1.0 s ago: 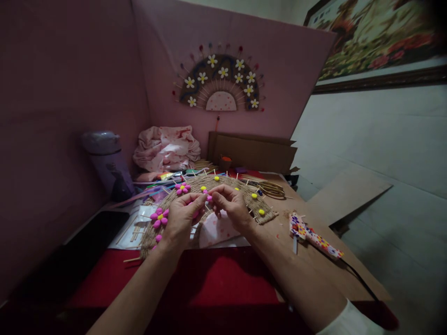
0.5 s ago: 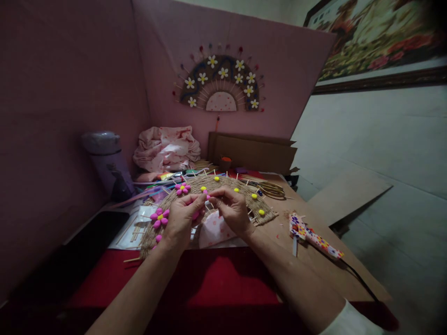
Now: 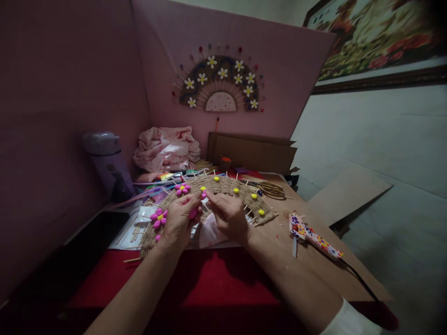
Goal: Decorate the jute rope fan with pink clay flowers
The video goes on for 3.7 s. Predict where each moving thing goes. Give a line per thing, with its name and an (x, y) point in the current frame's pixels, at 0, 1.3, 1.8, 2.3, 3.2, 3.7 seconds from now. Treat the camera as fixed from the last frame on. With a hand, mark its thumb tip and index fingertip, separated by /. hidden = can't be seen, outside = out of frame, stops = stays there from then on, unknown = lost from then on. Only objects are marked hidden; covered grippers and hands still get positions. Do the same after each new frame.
pink clay lump: (193, 214) (184, 205) hidden hidden hidden hidden
left hand: (205, 193)/(201, 199) (193, 179)/(194, 189) unknown
right hand: (210, 205)/(201, 190) (209, 195)/(209, 194) (206, 190)/(207, 189) (208, 189)/(209, 189) (209, 189)/(210, 190) (211, 189)/(209, 187)

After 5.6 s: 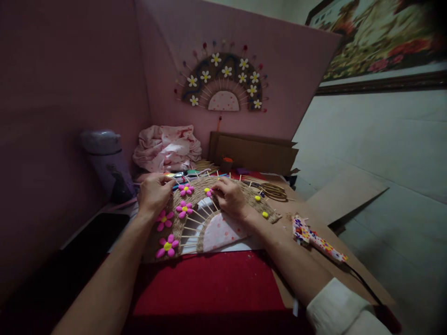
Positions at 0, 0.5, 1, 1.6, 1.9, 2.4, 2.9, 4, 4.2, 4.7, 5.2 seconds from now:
pink clay lump: hidden hidden hidden hidden hidden hidden hidden (230, 194) (228, 197) (228, 195) (220, 196)
right hand: (213, 191)/(211, 193) (219, 194)/(212, 194) (217, 195)/(212, 194) (218, 195)/(210, 189) (218, 195)/(212, 192) (218, 195)/(211, 191) (225, 190)/(215, 181) (230, 201)/(228, 191) (231, 200)/(227, 197) (230, 198)/(229, 195) (232, 196)/(228, 192)

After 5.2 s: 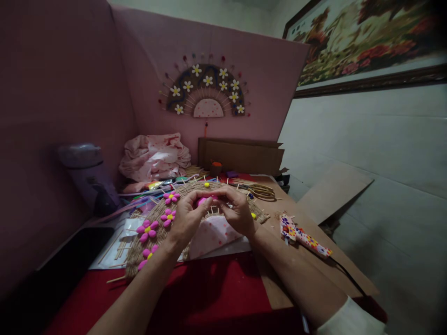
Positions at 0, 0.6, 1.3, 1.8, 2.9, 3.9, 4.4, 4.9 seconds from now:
pink clay lump: (203, 202) (202, 209) (198, 218) (199, 219) (202, 213) (201, 211) (201, 214) (198, 213)
left hand: (213, 198)/(214, 195) (212, 200)/(208, 203) (212, 199)/(210, 209) (211, 196)/(209, 208) (207, 193)/(210, 195) (205, 192)/(206, 195) (208, 192)/(210, 209) (213, 198)/(212, 204)
right hand: (214, 200)/(210, 197) (218, 197)/(217, 199) (212, 201)/(211, 200) (212, 202)/(211, 198) (205, 209)/(207, 208) (207, 205)/(206, 205) (212, 199)/(207, 195) (217, 193)/(214, 197)

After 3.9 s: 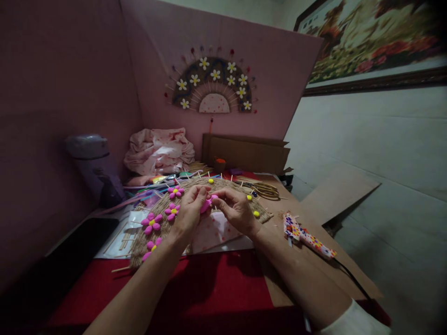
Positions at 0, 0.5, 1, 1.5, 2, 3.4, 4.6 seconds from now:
small pink clay petal: (214, 198) (213, 195) (222, 189) (216, 197) stops
left hand: (210, 187)/(211, 190) (213, 187)/(214, 204) (218, 194)/(217, 200) (217, 192)/(215, 206) (216, 192)/(213, 204) stops
right hand: (212, 200)/(210, 201) (217, 194)/(212, 190) (222, 189)/(218, 193) (216, 199)/(210, 191) (217, 198)/(212, 196) (216, 199)/(212, 191) (216, 200)/(213, 197)

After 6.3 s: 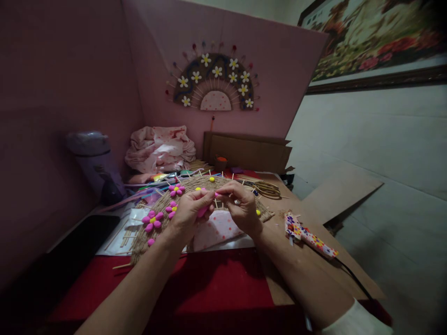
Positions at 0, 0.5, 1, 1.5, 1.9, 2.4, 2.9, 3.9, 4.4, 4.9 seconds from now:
small pink clay petal: (218, 195) (218, 193) (215, 193) (217, 196) (216, 194) (216, 196) (215, 194) (203, 186) stops
left hand: (218, 192)/(214, 201) (217, 188)/(214, 201) (215, 187)/(216, 201) (217, 190)/(213, 201) (216, 191)/(212, 202) (218, 192)/(213, 201) (216, 188)/(210, 199) (165, 175)/(165, 178) (167, 182)/(166, 186) (167, 182)/(167, 185)
right hand: (218, 196)/(217, 196) (218, 195)/(218, 194) (218, 197)/(216, 195) (218, 196)/(217, 195) (218, 196)/(216, 194) (217, 197)/(215, 196) (214, 197)/(215, 198) (203, 185)/(202, 186) (201, 185)/(200, 188) (208, 186)/(197, 187)

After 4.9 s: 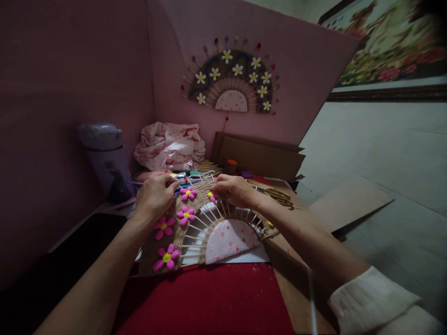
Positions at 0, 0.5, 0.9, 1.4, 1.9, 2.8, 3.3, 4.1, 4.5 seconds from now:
left hand: (179, 183)/(178, 186) (172, 183)/(170, 183) (174, 185)/(173, 186) (174, 184)/(172, 183) (170, 173)/(169, 175) (240, 190)/(239, 192) (239, 208)/(233, 208) (240, 212)/(232, 202) (237, 212)/(231, 203)
right hand: (221, 191)/(210, 190) (223, 195)/(216, 193) (221, 194)/(215, 193) (220, 198)/(211, 195) (222, 198)/(212, 194) (228, 216)/(228, 207) (235, 216)/(233, 217) (233, 219)/(232, 217) (234, 216)/(232, 218)

